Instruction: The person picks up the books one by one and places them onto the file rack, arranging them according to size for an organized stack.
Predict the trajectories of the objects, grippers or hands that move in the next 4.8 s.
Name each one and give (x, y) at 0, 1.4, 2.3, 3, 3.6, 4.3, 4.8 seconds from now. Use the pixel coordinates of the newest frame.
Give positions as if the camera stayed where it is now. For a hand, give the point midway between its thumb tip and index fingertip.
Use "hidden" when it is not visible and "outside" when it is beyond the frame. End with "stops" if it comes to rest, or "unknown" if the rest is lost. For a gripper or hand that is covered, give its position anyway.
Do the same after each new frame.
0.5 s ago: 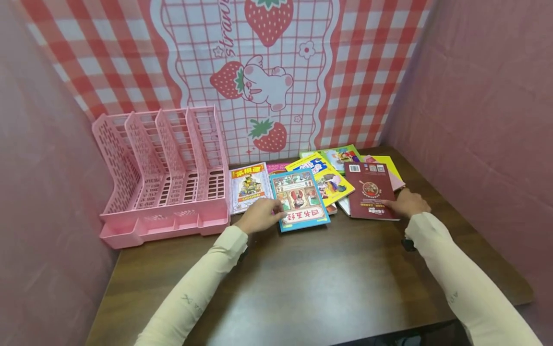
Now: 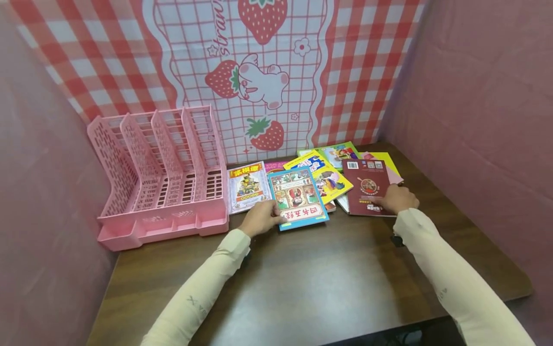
blue-bordered illustrated book: (297, 198) (303, 194) (297, 178) (286, 177) (259, 159) (224, 149) (203, 145)
left hand: (287, 218) (286, 218) (285, 206) (279, 205) (256, 189) (227, 180) (213, 175)
right hand: (383, 196) (328, 203) (322, 192) (312, 197) (297, 203) (265, 208) (235, 202)

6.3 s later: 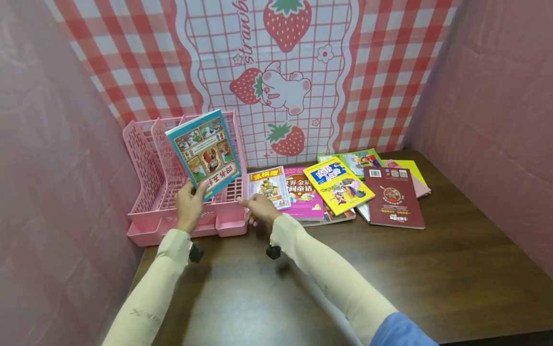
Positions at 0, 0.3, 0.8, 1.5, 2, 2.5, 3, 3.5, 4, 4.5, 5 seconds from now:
blue-bordered illustrated book: (205, 155) (203, 156) (192, 158) (177, 159) (161, 159) (141, 164) (128, 169) (124, 169) (120, 170) (139, 176) (146, 174)
left hand: (213, 181) (209, 182) (200, 183) (186, 183) (172, 186) (154, 191) (141, 195) (136, 196) (131, 196) (143, 197) (145, 184)

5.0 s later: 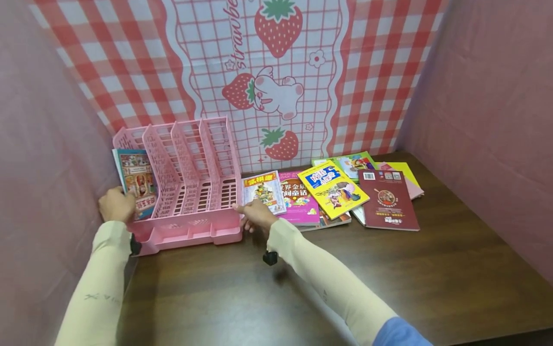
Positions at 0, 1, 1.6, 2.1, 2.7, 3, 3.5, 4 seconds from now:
left hand: (136, 191) (144, 199) (138, 192) (179, 181) (246, 189) (257, 196) (259, 200) (259, 201)
right hand: (241, 211) (241, 211) (242, 210) (257, 203) (286, 192) (315, 187) (361, 194) (358, 199)

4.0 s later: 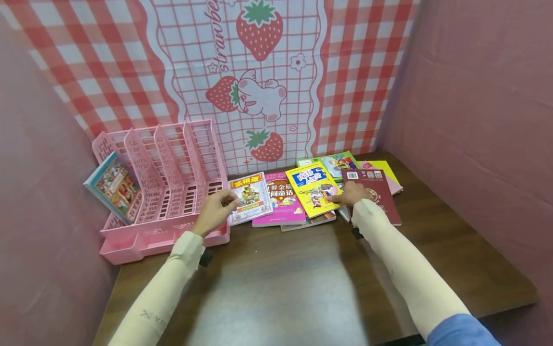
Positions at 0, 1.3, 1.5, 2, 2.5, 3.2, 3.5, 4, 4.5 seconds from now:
yellow book with blue title panel: (314, 188) (337, 181) (340, 174) (336, 171) (328, 171) (310, 173) (301, 174) (285, 178) (277, 180)
left hand: (246, 201) (246, 201) (247, 200) (246, 198) (247, 198) (253, 199) (256, 200) (268, 200) (274, 203)
right hand: (342, 197) (362, 189) (363, 186) (360, 185) (353, 186) (336, 187) (327, 189) (313, 191) (306, 193)

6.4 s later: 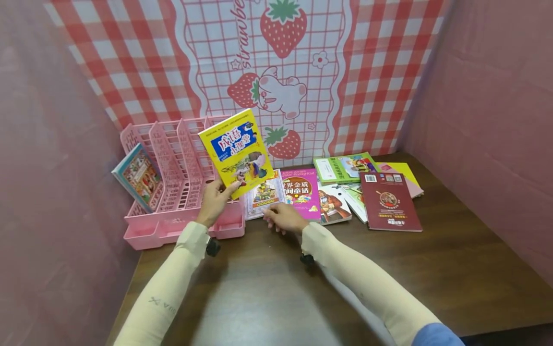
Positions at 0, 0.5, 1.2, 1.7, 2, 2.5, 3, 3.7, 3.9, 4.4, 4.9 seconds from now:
yellow book with blue title panel: (238, 154) (226, 152) (218, 151) (209, 152) (202, 153) (184, 155) (161, 157) (130, 161) (127, 161) (116, 163) (122, 168)
left hand: (245, 180) (236, 177) (228, 177) (219, 176) (213, 177) (196, 179) (175, 182) (150, 187) (146, 188) (137, 188) (141, 191)
right hand: (270, 215) (250, 207) (244, 207) stops

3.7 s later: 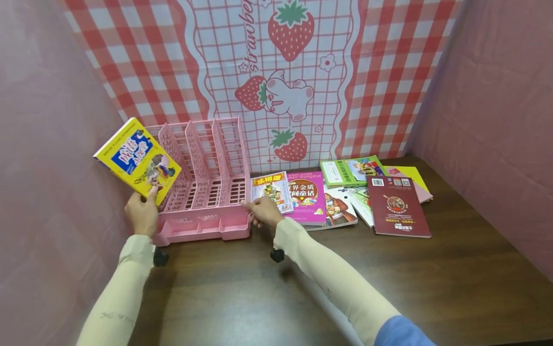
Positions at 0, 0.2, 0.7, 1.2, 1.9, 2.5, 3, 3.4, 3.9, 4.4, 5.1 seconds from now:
yellow book with blue title panel: (140, 161) (136, 161) (127, 164) (132, 168) (154, 173) (156, 175) (153, 175) (157, 173) (162, 182) stops
left hand: (158, 187) (154, 188) (146, 188) (150, 191) (160, 190) (161, 197) (151, 189) (173, 181) (214, 181) (252, 187) (262, 192)
right hand: (250, 208) (250, 208) (251, 208) (250, 208) (250, 208) (250, 208) (250, 208) (252, 208) (269, 199) (285, 196) (308, 190)

